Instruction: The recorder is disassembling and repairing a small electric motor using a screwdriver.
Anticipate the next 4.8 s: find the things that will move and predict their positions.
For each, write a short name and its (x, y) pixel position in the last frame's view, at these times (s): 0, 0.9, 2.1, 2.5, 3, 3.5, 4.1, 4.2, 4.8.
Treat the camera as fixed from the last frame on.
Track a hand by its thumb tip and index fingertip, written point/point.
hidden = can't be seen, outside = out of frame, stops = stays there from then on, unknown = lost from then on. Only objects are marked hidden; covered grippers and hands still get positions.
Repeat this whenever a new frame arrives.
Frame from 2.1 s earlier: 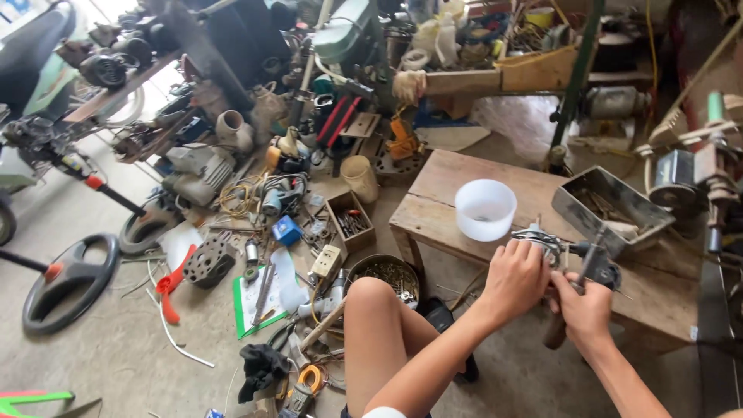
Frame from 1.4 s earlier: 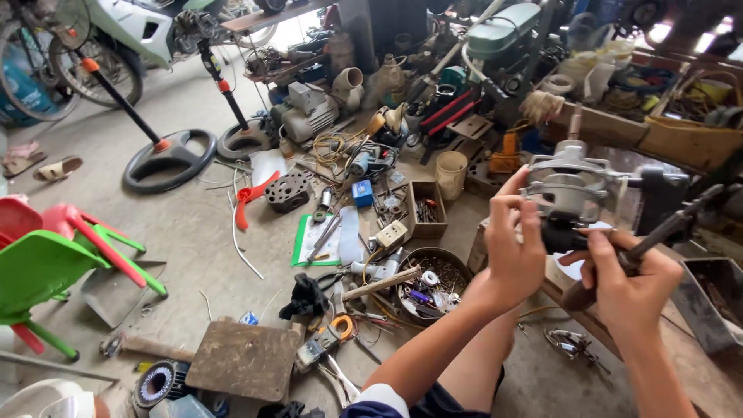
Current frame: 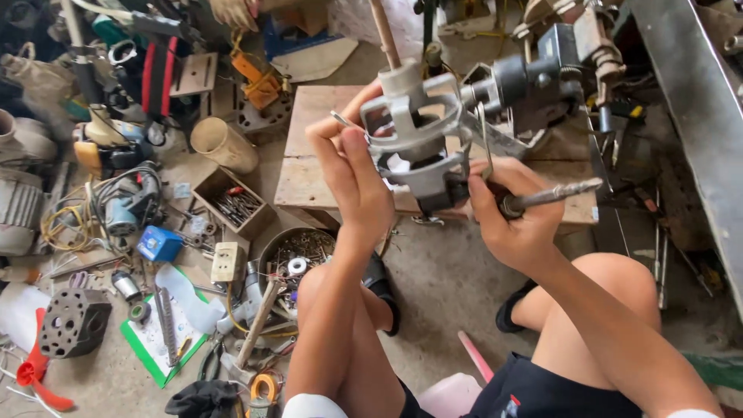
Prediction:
small grey electric motor: (420, 130) (455, 161) (462, 167) (461, 166) (462, 166) (453, 157) stops
wooden-handled screwdriver: (513, 206) (516, 177) (496, 203) (502, 193) (513, 195) (518, 209) (505, 218) (503, 217) (498, 216)
left hand: (351, 129)/(355, 131) (463, 218)/(440, 119) (454, 210)/(457, 133) (455, 210)/(451, 128) (465, 210)/(455, 129) (459, 193)/(440, 130) (462, 193)/(442, 127) stops
right hand: (475, 176)/(473, 171) (485, 168)/(479, 180) (475, 180)/(473, 187) (477, 176)/(481, 186) (512, 184)/(500, 195) (504, 217)/(501, 203) (496, 220)/(483, 207) (490, 216)/(479, 204) (488, 215)/(477, 207)

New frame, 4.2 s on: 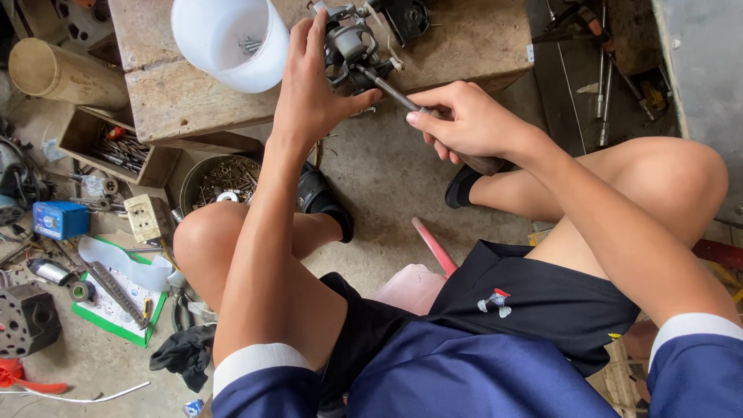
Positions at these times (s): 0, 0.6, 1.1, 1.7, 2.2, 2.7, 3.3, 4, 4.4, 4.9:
wooden-handled screwdriver: (426, 116) (421, 116) (416, 118) (413, 135) (439, 109) (390, 89) (457, 85) (432, 107) stops
left hand: (373, 97)/(317, 7) (371, 89)/(323, 6) (368, 88)/(321, 6) (369, 91)/(318, 4) (370, 120)/(320, 9) (320, 10)/(341, 32) (377, 111)/(318, 8) (365, 108)/(322, 1) (364, 107)/(325, 4) (372, 104)/(331, 7)
right hand: (411, 120)/(396, 107) (408, 119)/(393, 111) (404, 120)/(405, 131) (417, 119)/(394, 134) (435, 105)/(417, 105) (397, 96)/(393, 122) (470, 106)/(486, 84) (444, 125)/(452, 110) (434, 128)/(444, 119) (444, 125)/(455, 129)

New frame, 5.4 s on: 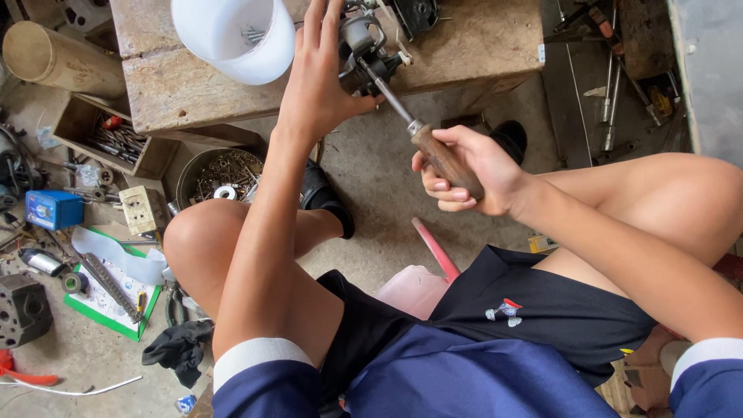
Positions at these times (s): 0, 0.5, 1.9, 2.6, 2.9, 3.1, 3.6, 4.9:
right hand: (440, 133)/(423, 169) (407, 160)/(408, 168) (420, 137)/(413, 162) (436, 144)/(417, 171) (430, 140)/(426, 163) (447, 140)/(416, 161) (445, 136)/(418, 160) (404, 171)/(408, 162)

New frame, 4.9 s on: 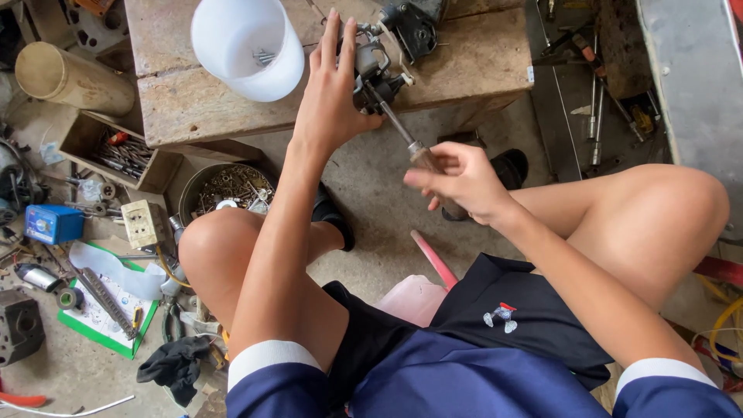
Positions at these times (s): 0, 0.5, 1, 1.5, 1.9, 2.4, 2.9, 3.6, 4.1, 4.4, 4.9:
small grey electric motor: (369, 63) (368, 63) (370, 62) (371, 59) (367, 58) (370, 62) (371, 62) (371, 65) (377, 70) (374, 79) (372, 76)
wooden-handled screwdriver: (419, 152) (417, 148) (420, 148) (425, 139) (426, 136) (423, 142) (428, 143) (428, 148) (503, 97) (497, 96) (510, 82)
left hand: (378, 120)/(349, 20) (378, 118)/(349, 22) (380, 122)/(351, 23) (380, 122)/(349, 20) (382, 112)/(346, 21) (388, 116)/(346, 27) (390, 114)/(346, 32) (390, 115)/(347, 32) (371, 92)/(342, 95) (400, 100)/(382, 110) (380, 99)/(357, 108)
right hand: (413, 179)/(415, 170) (433, 149)/(415, 168) (418, 168)/(416, 169) (426, 150)/(428, 169) (419, 155)/(442, 145) (436, 136)/(421, 169) (421, 160)/(443, 162) (418, 164)/(436, 156) (493, 111)/(506, 106) (483, 113)/(496, 113) (498, 95)/(507, 104)

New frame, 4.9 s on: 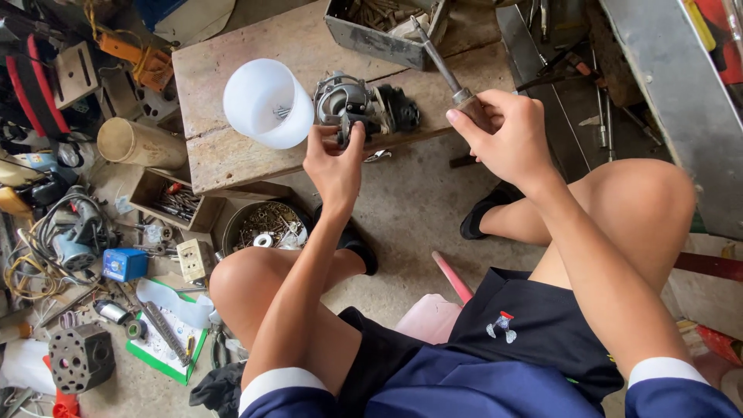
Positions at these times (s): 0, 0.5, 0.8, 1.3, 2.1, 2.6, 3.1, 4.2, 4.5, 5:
small grey electric motor: (348, 104) (339, 92) (373, 93) (384, 91) (383, 96) (385, 91) (377, 89) (382, 82) stops
wooden-handled screwdriver: (463, 99) (464, 95) (462, 91) (458, 95) (455, 93) (457, 95) (452, 97) (439, 117) (413, 127) (394, 100)
white plastic cup: (268, 103) (268, 103) (268, 103) (268, 103) (268, 103) (268, 103) (268, 103) (268, 103) (273, 94) (314, 112)
left hand: (356, 123)/(341, 132) (374, 142)/(348, 118) (385, 142)/(388, 129) (395, 150)/(399, 109) (401, 128)/(360, 128) (397, 112)/(381, 66) (384, 82)/(361, 45) (303, 53)/(297, 44) (256, 116)/(244, 120) (274, 129)/(263, 105)
right hand: (452, 111)/(465, 118) (451, 108)/(463, 115) (450, 102)/(462, 113) (446, 105)/(457, 114) (443, 104)/(453, 114) (444, 105)/(453, 113) (439, 105)/(449, 114) (428, 127)/(439, 132) (402, 135)/(415, 138) (367, 118)/(391, 116)

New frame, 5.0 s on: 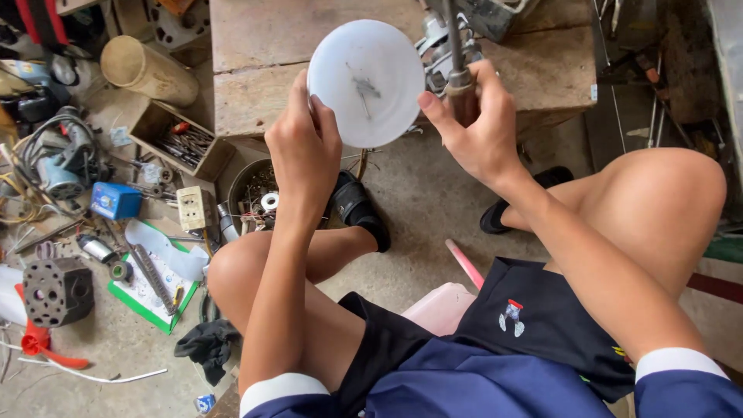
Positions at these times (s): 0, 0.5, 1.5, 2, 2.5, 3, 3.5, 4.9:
wooden-handled screwdriver: (460, 81) (486, 93) (444, 111) (440, 115) (449, 109) (454, 97) (468, 87) (489, 105)
white plastic cup: (366, 84) (408, 110) (389, 126) (387, 130) (392, 126) (387, 123) (363, 98) (291, 37)
left hand: (317, 98)/(307, 68) (358, 110)/(350, 86) (389, 142)/(398, 139) (391, 144)/(388, 133) (381, 134)/(393, 116) (365, 112)/(345, 105) (329, 96)/(318, 96) (453, 99)/(450, 104)
right hand: (425, 99)/(450, 99) (459, 98)/(486, 97) (433, 121)/(446, 104) (430, 123)/(443, 106) (431, 117)/(448, 103) (436, 105)/(453, 93) (438, 96)/(457, 103) (472, 106)/(469, 131)

